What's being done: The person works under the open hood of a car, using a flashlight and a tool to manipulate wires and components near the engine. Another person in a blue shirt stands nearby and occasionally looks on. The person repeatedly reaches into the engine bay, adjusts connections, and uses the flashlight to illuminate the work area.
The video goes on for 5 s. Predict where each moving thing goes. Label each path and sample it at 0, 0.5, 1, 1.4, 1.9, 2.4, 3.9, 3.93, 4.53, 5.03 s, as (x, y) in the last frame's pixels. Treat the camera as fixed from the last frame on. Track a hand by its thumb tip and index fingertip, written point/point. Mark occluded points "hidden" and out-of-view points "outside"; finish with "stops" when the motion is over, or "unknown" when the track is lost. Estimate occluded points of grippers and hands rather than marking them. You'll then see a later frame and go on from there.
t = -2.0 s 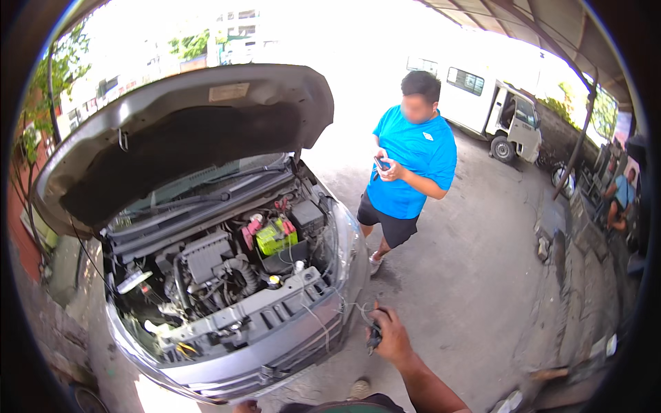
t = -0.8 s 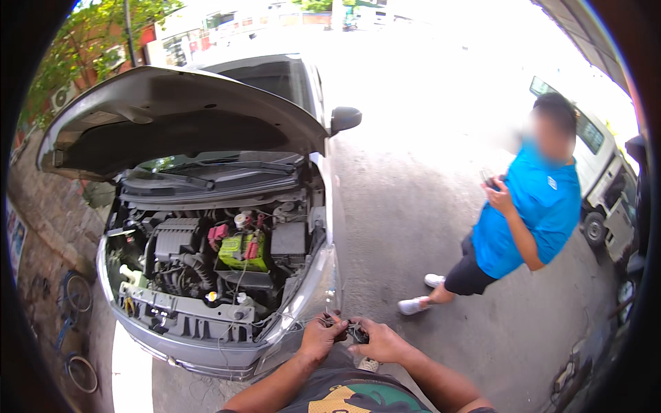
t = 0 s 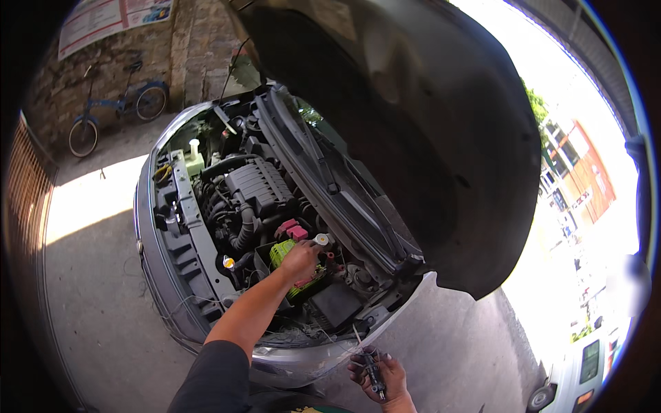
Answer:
black circuit tester probe with wire lead: (373, 373) (403, 322) (360, 249) (354, 248) (356, 253) (356, 256) (356, 261) (354, 262) (312, 397) outside
left hand: (315, 258)/(320, 249) (323, 254)/(325, 249) (318, 256)/(323, 251) (319, 254)/(323, 252) (319, 255)/(324, 253) (321, 257)/(322, 253) (321, 260)/(325, 256) (320, 259)/(324, 254) (184, 333)/(179, 322) outside/(219, 408)
right hand: (386, 356)/(364, 349) (385, 328)/(383, 306) (347, 254)/(349, 249) (343, 251)/(344, 245) (345, 256)/(347, 250) (344, 258)/(344, 252) (341, 257)/(345, 248) (340, 259)/(344, 249) (294, 403)/(287, 387) outside

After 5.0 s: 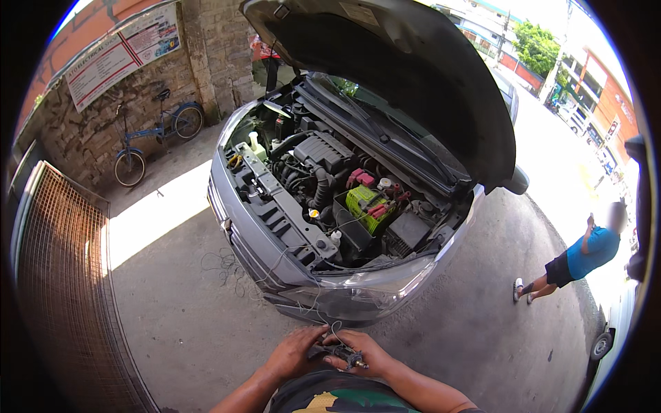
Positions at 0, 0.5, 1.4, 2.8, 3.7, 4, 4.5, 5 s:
black circuit tester probe with wire lead: (342, 354) (248, 318) (201, 164) (259, 150) (251, 151) stops
left hand: (323, 355)/(322, 329) (236, 335)/(241, 326) (147, 260)/(146, 262) (185, 162)/(192, 159) (228, 139)/(231, 135) (240, 150)/(245, 154) (244, 173)/(245, 177) (245, 166)/(250, 168)
right hand: (327, 360)/(326, 342) (255, 348)/(251, 326) (186, 165)/(190, 165) (254, 146)/(260, 146) stops

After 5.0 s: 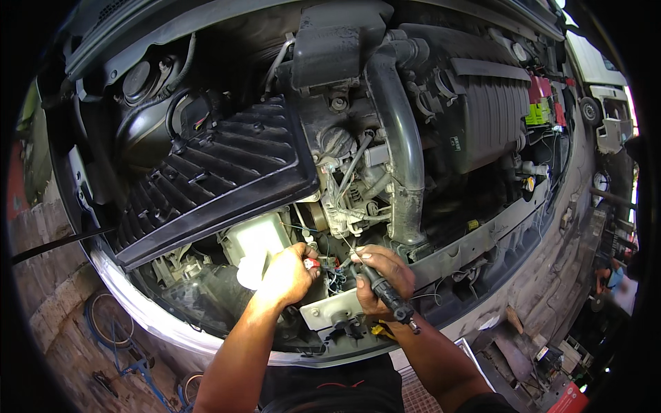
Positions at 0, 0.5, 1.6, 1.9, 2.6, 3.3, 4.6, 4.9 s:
black circuit tester probe with wire lead: (385, 292) (386, 281) (376, 272) (387, 275) (380, 274) (378, 273) (369, 261) (364, 260)
red and white wiring connector: (311, 263) (336, 259) (335, 258) (338, 258) (339, 258) (338, 260) (331, 258) (322, 259)
left hand: (318, 273)/(313, 256) (336, 269)/(340, 252) (337, 259)/(340, 248) (339, 260)/(342, 249) (342, 258)/(343, 248) (339, 261)/(343, 250) (335, 265)/(338, 249) (333, 267)/(328, 252)
right hand: (355, 276)/(366, 255) (359, 272)/(364, 265) (355, 266)/(357, 259) (359, 267)/(364, 261) (354, 268)/(357, 261) (354, 266)/(359, 257) (343, 260)/(353, 249) (336, 263)/(347, 250)

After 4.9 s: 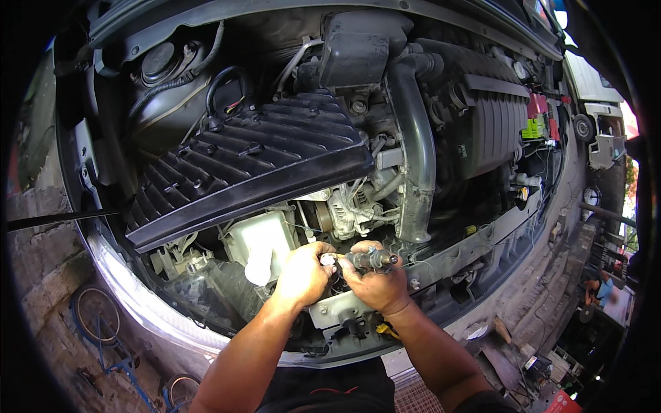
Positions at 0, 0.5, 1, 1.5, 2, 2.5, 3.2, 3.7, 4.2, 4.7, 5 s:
black circuit tester probe with wire lead: (370, 260) (370, 260) (365, 248) (352, 235) (328, 247) (310, 280) (316, 282) (311, 276) (306, 272) stops
red battery clamp: (553, 127) (553, 127) (553, 127) (553, 127) (553, 127) (540, 119) (557, 137) (566, 107) (566, 112) (539, 132) (534, 122)
left hand: (336, 268)/(331, 253) (337, 270)/(335, 251) (337, 254)/(337, 243) (330, 252)/(332, 243) (314, 260)/(315, 256) (323, 270)/(324, 266) (320, 274)/(325, 268) (316, 277)/(324, 269) (320, 266)/(327, 257) stops
right hand: (342, 263)/(353, 249) (344, 261)/(355, 248) (344, 254)/(354, 246) (336, 250)/(346, 233) (512, 225)/(508, 215) (539, 126)/(545, 125) (555, 141)/(557, 144) (556, 112)/(554, 106) (559, 109)/(556, 110) (530, 122)/(528, 125) (522, 127)/(521, 132)

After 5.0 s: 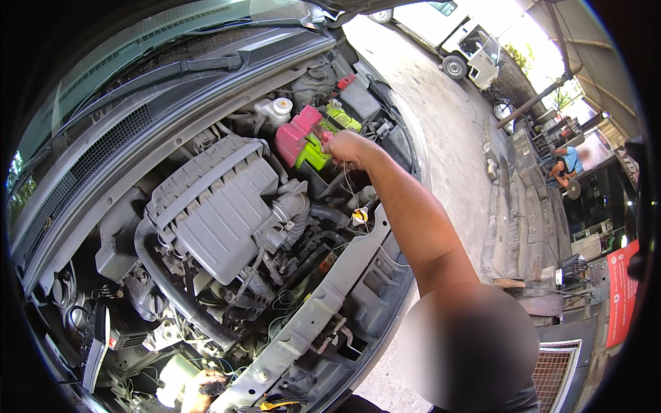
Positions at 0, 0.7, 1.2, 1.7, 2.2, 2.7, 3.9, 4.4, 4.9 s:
black circuit tester probe with wire lead: (213, 388) (245, 374) (268, 351) (264, 340) (262, 340) (260, 340) stops
left hand: (221, 381)/(222, 373) (236, 386)/(236, 379) (250, 373)/(254, 365) (249, 368)/(251, 357) (245, 367)/(248, 358) stops
right hand: (323, 151)/(328, 157) (248, 332)/(250, 325) (210, 362)/(207, 355) (185, 326)/(185, 319) (191, 325)/(188, 318) (206, 340)/(205, 337) (234, 345)/(232, 340) (235, 339)/(234, 334) (232, 337)/(231, 333)

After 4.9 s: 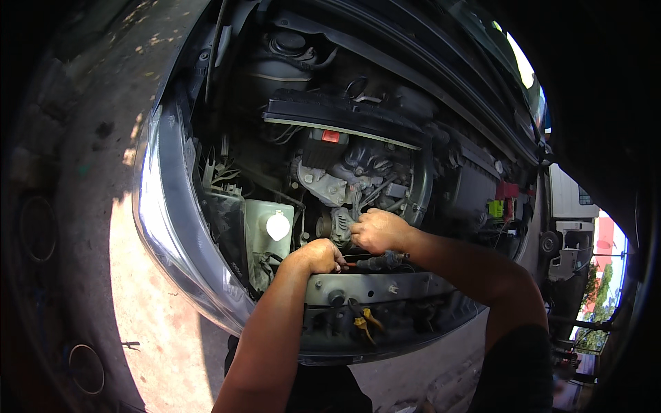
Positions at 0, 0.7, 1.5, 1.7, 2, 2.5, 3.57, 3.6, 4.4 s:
black circuit tester probe with wire lead: (378, 262) (375, 263) (353, 259) (377, 258) (379, 268) (397, 275) (394, 290) stops
red and white wiring connector: hidden hidden hidden (323, 262) (323, 260) (312, 257) (283, 253) stops
left hand: (337, 270)/(342, 266) (336, 272)/(341, 266) (329, 269)/(331, 265) (327, 269)/(332, 260) (325, 271)/(326, 258) (316, 266)/(316, 255) (286, 251)/(281, 238) (286, 251)/(282, 238) (289, 251)/(287, 241)
right hand: (362, 244)/(362, 241) (361, 244)/(360, 240) (366, 281)/(384, 251) (369, 266)/(379, 255) (370, 270)/(379, 255) (382, 276)/(391, 265) (382, 290)/(393, 275) stops

